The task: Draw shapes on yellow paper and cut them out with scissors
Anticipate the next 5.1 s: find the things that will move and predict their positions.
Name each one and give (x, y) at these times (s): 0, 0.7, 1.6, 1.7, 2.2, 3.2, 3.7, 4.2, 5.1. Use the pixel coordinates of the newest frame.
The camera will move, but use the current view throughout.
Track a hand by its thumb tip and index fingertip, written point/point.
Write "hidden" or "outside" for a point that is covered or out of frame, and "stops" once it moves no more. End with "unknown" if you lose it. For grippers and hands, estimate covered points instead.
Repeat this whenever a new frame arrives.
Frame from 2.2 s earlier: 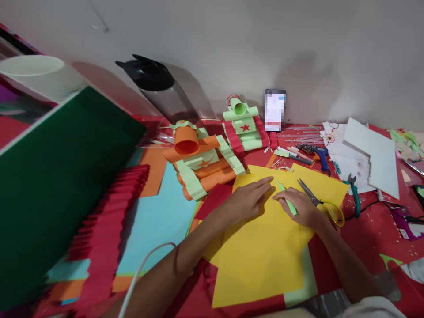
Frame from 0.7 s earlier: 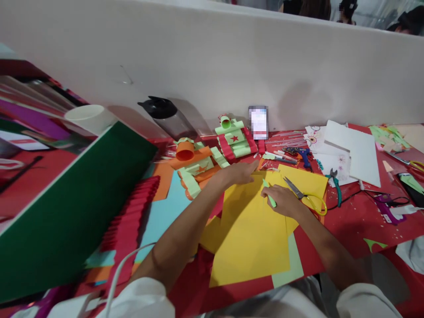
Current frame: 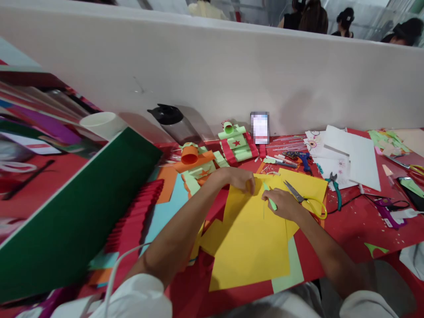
light green pen: (270, 198) (317, 176) (274, 197) (274, 197) (274, 196) (279, 185) stops
large yellow paper sheet: (252, 228) (258, 215) (266, 192) stops
smaller yellow paper sheet: (244, 196) (232, 208) (249, 202) (249, 202) (247, 202) stops
left hand: (243, 193)/(253, 194) (232, 199)/(235, 198) (239, 204)/(244, 196) (238, 203)/(243, 196) (241, 209)/(250, 204) (261, 202)/(265, 199) stops
right hand: (271, 202)/(264, 201) (305, 174)/(305, 176) (273, 201)/(265, 200) (273, 200)/(265, 200) (274, 199)/(266, 199) (271, 185)/(268, 185) (271, 186)/(269, 186) (271, 188)/(270, 190) (271, 192)/(271, 194)

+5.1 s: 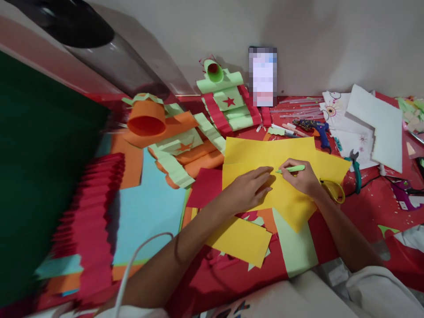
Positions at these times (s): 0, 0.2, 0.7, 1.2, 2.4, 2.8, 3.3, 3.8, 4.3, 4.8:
light green pen: (291, 169) (292, 170) (293, 172) (293, 175) (292, 180) (292, 181) (291, 187) (290, 189) (291, 189) (296, 180)
left hand: (268, 187)/(274, 179) (267, 188)/(273, 182) (267, 190)/(273, 184) (268, 192)/(273, 186) (275, 193)/(274, 186) (275, 193)/(274, 185) (274, 193)/(272, 187) stops
right hand: (282, 172)/(281, 175) (281, 173)/(281, 176) (281, 176)/(282, 180) (282, 179)/(283, 183) (283, 187)/(285, 192) (284, 189)/(284, 192) (283, 194)/(285, 198) (284, 196)/(285, 200) (284, 198)/(285, 201) (286, 188)/(287, 192)

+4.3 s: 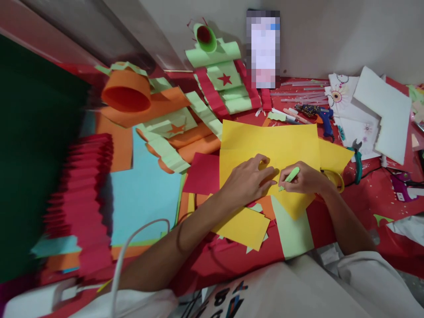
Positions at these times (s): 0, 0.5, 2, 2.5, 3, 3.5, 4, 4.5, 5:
light green pen: (290, 178) (296, 169) (299, 161) (299, 161) (299, 161) (279, 172) (252, 193) stops
left hand: (273, 180)/(272, 175) (270, 179)/(273, 174) (212, 164)/(207, 161) (228, 166)/(225, 158) (228, 165)/(228, 161) (231, 166)/(227, 167) (235, 167)/(229, 172) (235, 173)/(228, 173) (230, 171)/(229, 162)
right hand: (283, 186)/(283, 190) (285, 177)/(286, 180) (289, 160)/(281, 160) (289, 161)/(282, 160) (288, 162)/(280, 159) (273, 182)/(266, 173) (252, 198)/(242, 198) stops

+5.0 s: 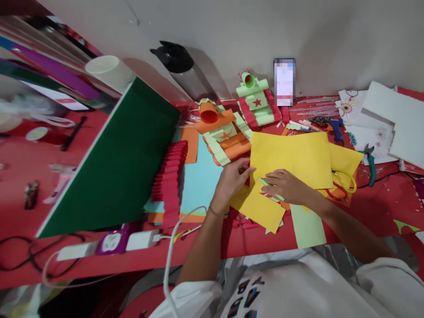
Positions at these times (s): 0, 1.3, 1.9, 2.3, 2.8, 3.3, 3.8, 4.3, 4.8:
light green pen: (272, 189) (308, 158) (300, 163) (302, 156) (287, 166) (290, 168) (292, 167) (294, 167) (296, 165)
smaller yellow paper sheet: (272, 170) (253, 141) (267, 161) (264, 168) stops
left hand: (255, 168)/(254, 162) (238, 157)/(229, 159) (256, 167)/(248, 157) (250, 169)/(241, 170) (249, 171)/(240, 171) (246, 168)/(244, 168) stops
right hand: (270, 191)/(262, 191) (291, 158)/(294, 146) (290, 164)/(284, 160) (289, 162)/(286, 154) (281, 174)/(276, 172) (286, 174)/(280, 173) (289, 172)/(281, 172) stops

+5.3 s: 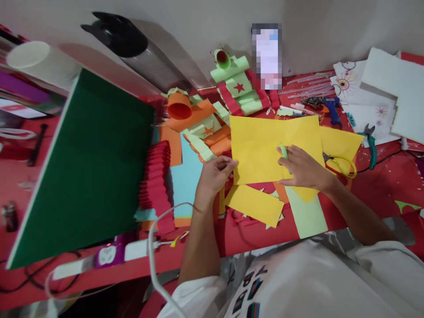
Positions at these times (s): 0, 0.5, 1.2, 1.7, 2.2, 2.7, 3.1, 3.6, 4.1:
light green pen: (286, 156) (282, 163) (279, 166) (280, 165) (278, 167) (277, 168) (276, 167) (289, 151) (300, 150)
left hand: (237, 162)/(233, 165) (237, 162)/(233, 164) (249, 170)/(248, 169) (250, 167)/(251, 165) (250, 167)/(250, 165) (250, 170)/(249, 166) (246, 165)/(238, 164) (231, 162)/(228, 162) (230, 161)/(222, 163)
right hand: (279, 182)/(277, 166) (279, 181)/(275, 172) (275, 182)/(269, 175) (274, 180)/(268, 177) (273, 182)/(267, 177) (273, 181)/(268, 178) (273, 182)/(267, 179) (276, 165)/(277, 147) (280, 154)/(285, 146)

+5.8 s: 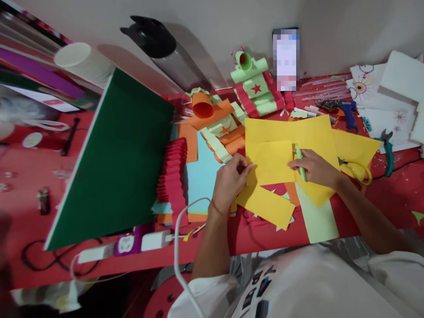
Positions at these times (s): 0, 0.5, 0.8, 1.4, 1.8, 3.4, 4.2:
light green pen: (301, 163) (299, 165) (299, 166) (300, 168) (300, 170) (306, 170) (308, 167)
left hand: (255, 165)/(245, 168) (259, 165)/(249, 165) (262, 167)/(247, 163) (272, 188)/(270, 179) (270, 187)/(269, 180) (267, 184)/(265, 182) (268, 183)/(265, 181)
right hand: (300, 167)/(286, 169) (292, 179)/(283, 168) (293, 179)/(283, 169) (293, 182)/(284, 170) (294, 182)/(285, 173) (299, 182)/(292, 174) (300, 180)/(295, 171)

